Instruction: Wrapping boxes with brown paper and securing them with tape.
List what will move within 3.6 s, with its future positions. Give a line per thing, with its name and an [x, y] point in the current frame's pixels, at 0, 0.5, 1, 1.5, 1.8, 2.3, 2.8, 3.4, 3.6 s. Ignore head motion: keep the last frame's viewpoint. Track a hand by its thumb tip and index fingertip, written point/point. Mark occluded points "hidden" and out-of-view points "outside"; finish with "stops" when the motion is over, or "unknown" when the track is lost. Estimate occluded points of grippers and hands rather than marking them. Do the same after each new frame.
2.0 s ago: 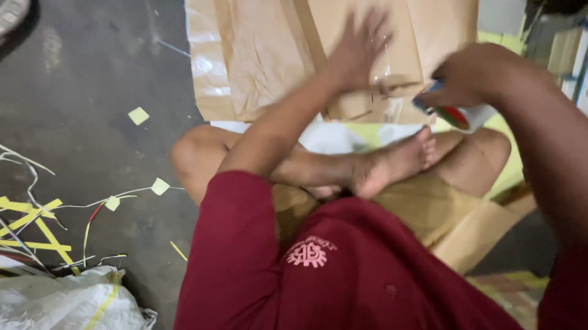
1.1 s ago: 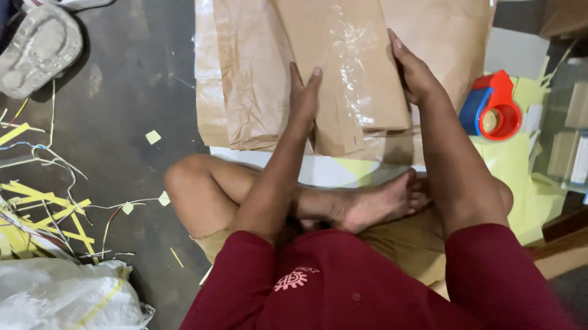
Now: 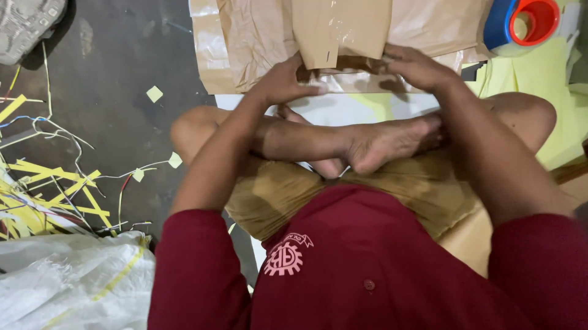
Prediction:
left hand: [319, 88]/[311, 62] [310, 105]/[312, 76] [292, 38]/[293, 57] [315, 31]/[315, 43] [332, 44]/[338, 49] [341, 50]/[342, 56] [304, 19]/[310, 35] [329, 47]/[333, 55] [313, 40]/[313, 58]
right hand: [387, 69]/[367, 53] [361, 92]/[348, 68] [392, 30]/[376, 49] [359, 32]/[354, 42] [373, 26]/[363, 38] [367, 24]/[363, 37] [366, 7]/[355, 23] [353, 41]/[345, 50] [377, 43]/[371, 52]

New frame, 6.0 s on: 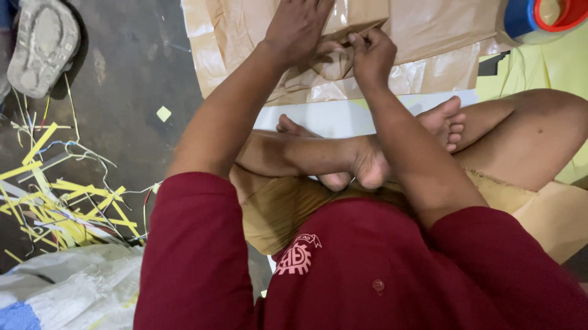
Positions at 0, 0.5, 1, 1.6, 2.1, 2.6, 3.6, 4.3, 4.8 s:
box wrapped in brown paper: [354, 9] [350, 15] [348, 15] outside outside outside [367, 10] [363, 2] [344, 4]
red and blue tape dispenser: [546, 16] [546, 16] [546, 16] [546, 16] [546, 16] outside [367, 91] [356, 63] [373, 32]
left hand: [331, 50]/outside [331, 37]/[325, 8] [328, 45]/[327, 2] [330, 53]/outside [325, 36]/outside [338, 51]/outside [346, 47]/outside [330, 39]/outside [341, 42]/outside
right hand: [352, 33]/[356, 38] [347, 46]/[345, 55] [339, 42]/[336, 44] [343, 36]/[334, 35] outside outside [365, 92]/[355, 88] [358, 64]/[342, 64] [374, 38]/[373, 11]

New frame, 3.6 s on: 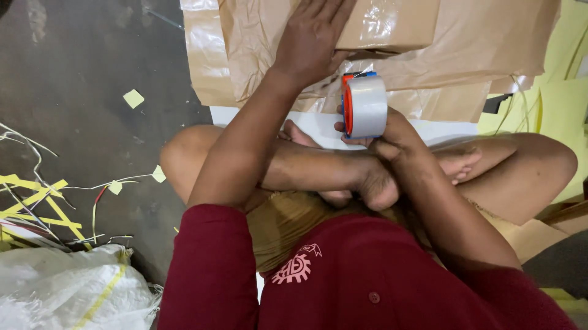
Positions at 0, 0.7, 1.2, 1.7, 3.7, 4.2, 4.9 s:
box wrapped in brown paper: [381, 16] [377, 5] [354, 2] [372, 19] hidden hidden [385, 21]
red and blue tape dispenser: [364, 106] [362, 77] [388, 45] [443, 129] [460, 65] [465, 55] [517, 37]
left hand: [350, 53]/outside [332, 38]/outside [346, 45]/outside outside/[329, 4] unknown
right hand: [361, 107]/[349, 98] [362, 77]/[342, 71] [384, 51]/[387, 19] [476, 135]/[456, 93] [427, 100]/[423, 65] [445, 92]/[443, 54] [470, 53]/[506, 26]

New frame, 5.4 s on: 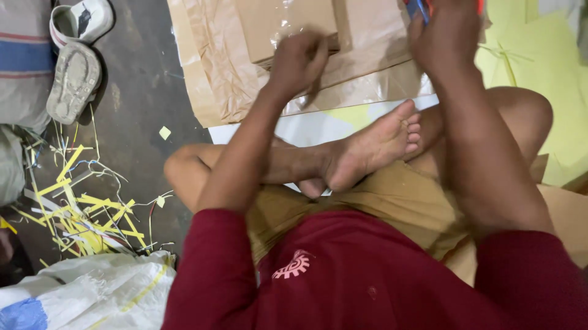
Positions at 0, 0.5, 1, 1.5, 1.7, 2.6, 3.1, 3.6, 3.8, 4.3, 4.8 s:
box wrapped in brown paper: [287, 15] [287, 15] outside outside outside outside outside [296, 10] [288, 18] [301, 24] [298, 38]
red and blue tape dispenser: [436, 7] [420, 23] stops
left hand: [322, 50]/[317, 40] [225, 50]/[224, 42] outside outside [214, 8]/[206, 3] outside [262, 12]/[256, 16] [306, 78]/[314, 70] [306, 75]/[312, 72] [310, 68]/[327, 78] [249, 47]/[244, 49]
right hand: [405, 30]/[411, 19] [369, 13]/[367, 19] outside [328, 14]/[334, 3] outside outside outside/[337, 2] [324, 81]/[326, 74] [318, 76]/[319, 73] [323, 89]/[328, 97] [361, 54]/[359, 58]

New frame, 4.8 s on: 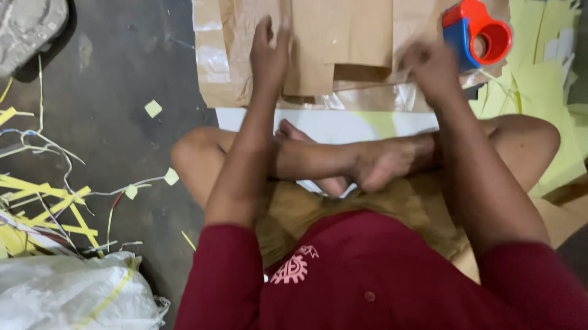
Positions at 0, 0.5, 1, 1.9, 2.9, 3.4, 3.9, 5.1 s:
box wrapped in brown paper: [342, 23] [340, 27] [339, 25] [332, 18] [335, 23] [336, 29] [329, 34] [333, 19]
left hand: [287, 22]/[271, 21] [295, 58]/[295, 76] [306, 95]/[313, 76] [298, 24]/[304, 42] [307, 43]/[311, 41] [300, 43]/[309, 48] [315, 72]/[309, 56] [309, 45]/[306, 56]
right hand: [406, 56]/[400, 59] [399, 46]/[378, 40] [367, 86]/[366, 71] [369, 18]/[357, 30] [355, 35]/[348, 43] [365, 32]/[355, 48] [346, 97]/[343, 73] [355, 38]/[353, 42]

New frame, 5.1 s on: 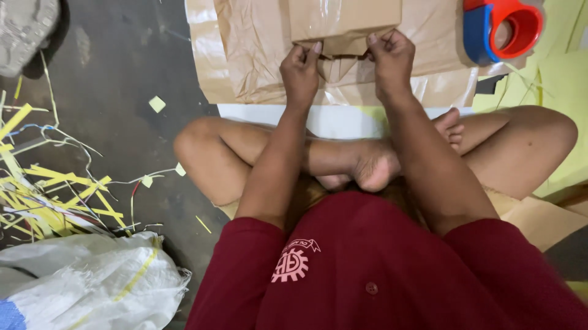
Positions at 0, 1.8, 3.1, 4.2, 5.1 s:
box wrapped in brown paper: [345, 13] [355, 18] [345, 7] [356, 24] [337, 13]
red and blue tape dispenser: [501, 30] [501, 30] [498, 32] [334, 90] [336, 67]
right hand: [370, 33]/[369, 38] [333, 51]/[330, 53] [471, 44]/[487, 28] [335, 86]/[326, 82] [350, 61]/[328, 56]

